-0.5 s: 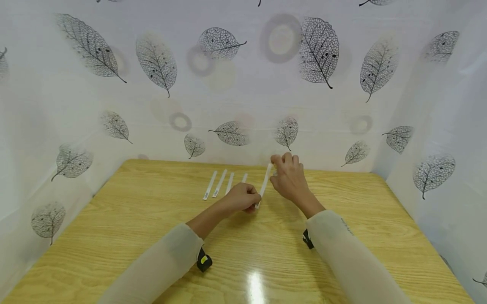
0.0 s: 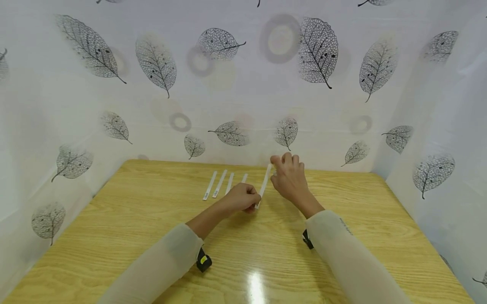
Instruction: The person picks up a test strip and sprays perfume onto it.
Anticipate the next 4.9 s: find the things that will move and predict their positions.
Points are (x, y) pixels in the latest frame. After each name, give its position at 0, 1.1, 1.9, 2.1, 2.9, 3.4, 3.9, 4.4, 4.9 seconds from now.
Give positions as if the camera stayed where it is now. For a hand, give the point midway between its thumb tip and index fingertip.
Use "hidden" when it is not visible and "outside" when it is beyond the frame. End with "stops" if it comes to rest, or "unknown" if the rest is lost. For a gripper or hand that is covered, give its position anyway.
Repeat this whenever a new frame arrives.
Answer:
glass perfume bottle with gold sprayer: hidden hidden hidden hidden (281, 176) (283, 177) (286, 179) (288, 181) (288, 184)
right hand: (274, 167) (276, 167) (276, 169) (276, 169) (275, 172) (278, 172) (281, 174) (283, 176) (284, 177)

